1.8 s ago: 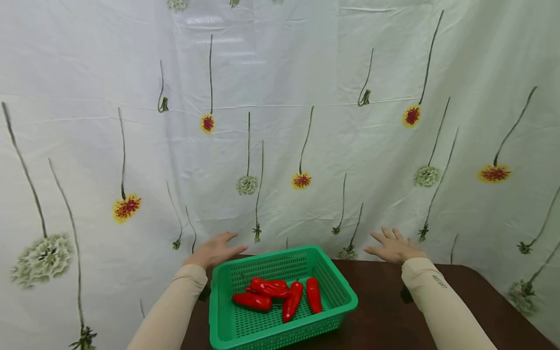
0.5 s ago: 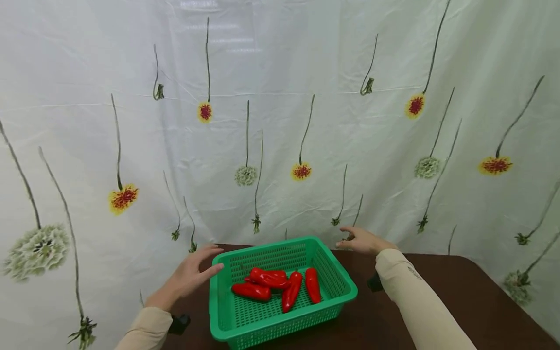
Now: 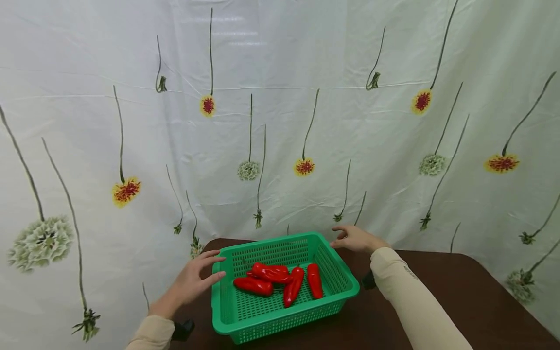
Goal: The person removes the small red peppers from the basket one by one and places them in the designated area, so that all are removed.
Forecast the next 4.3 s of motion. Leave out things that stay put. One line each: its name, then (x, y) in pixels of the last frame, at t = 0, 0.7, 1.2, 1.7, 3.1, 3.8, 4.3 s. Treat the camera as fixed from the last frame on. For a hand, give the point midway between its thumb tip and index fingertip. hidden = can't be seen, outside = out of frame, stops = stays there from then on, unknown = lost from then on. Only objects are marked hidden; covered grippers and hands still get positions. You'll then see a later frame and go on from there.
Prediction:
left hand: (215, 264) (216, 276) (217, 281) stops
right hand: (319, 237) (309, 241) (300, 246) (290, 253) (273, 266) (274, 270) (273, 273)

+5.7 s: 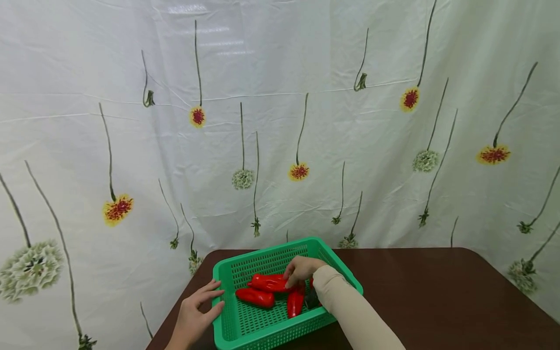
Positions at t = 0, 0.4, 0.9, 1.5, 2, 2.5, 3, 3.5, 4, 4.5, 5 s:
red pepper: (271, 284) (271, 282) (271, 273) (270, 263) (279, 248) (289, 240) (307, 233) (329, 235) (349, 243) (362, 255) (371, 267)
right hand: (274, 283) (274, 282) (274, 274) (273, 266) (279, 254) (289, 248) (307, 243) (327, 245) (345, 252) (358, 264) (367, 277)

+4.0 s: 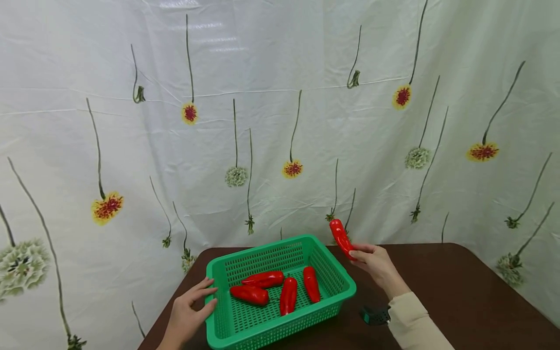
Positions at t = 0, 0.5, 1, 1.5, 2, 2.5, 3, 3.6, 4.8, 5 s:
red pepper: (342, 239) (356, 251) (364, 264) (371, 272) (373, 274) stops
right hand: (338, 249) (352, 261) (360, 272) (366, 280) (367, 284) (367, 286) (366, 285) (373, 283) (336, 243) (324, 241)

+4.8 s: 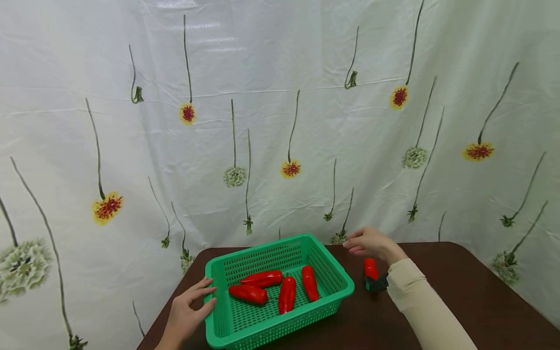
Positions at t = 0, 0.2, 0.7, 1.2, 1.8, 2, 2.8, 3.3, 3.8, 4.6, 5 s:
right hand: (334, 242) (323, 240) (304, 246) (296, 252) (287, 263) (283, 266) (278, 276) (278, 280) (276, 283) (273, 281) (270, 281)

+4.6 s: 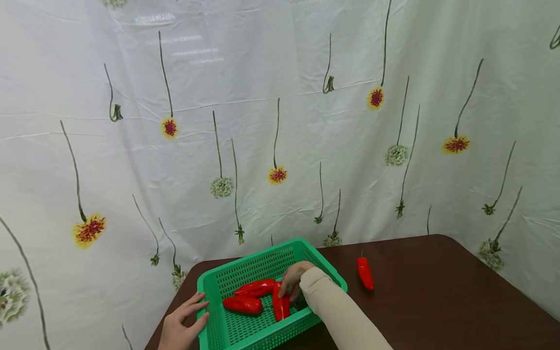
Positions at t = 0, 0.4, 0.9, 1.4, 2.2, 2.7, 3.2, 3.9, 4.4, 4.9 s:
red pepper: (281, 302) (278, 300) (274, 299) (272, 298) (267, 290) (268, 279) (267, 271) (277, 266) (288, 264) (300, 260)
right hand: (268, 290) (265, 289) (260, 286) (258, 283) (254, 274) (257, 262) (255, 255) (263, 249) (274, 246) (288, 244)

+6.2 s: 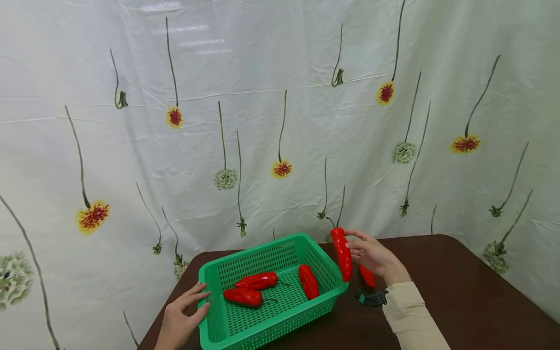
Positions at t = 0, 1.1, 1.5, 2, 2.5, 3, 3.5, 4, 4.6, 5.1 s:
red pepper: (342, 254) (365, 256) (371, 257) (375, 258) (378, 259) (380, 262) (380, 266) (382, 269) stops
right hand: (331, 238) (354, 238) (360, 242) (364, 244) (367, 246) (370, 252) (372, 255) (374, 258) stops

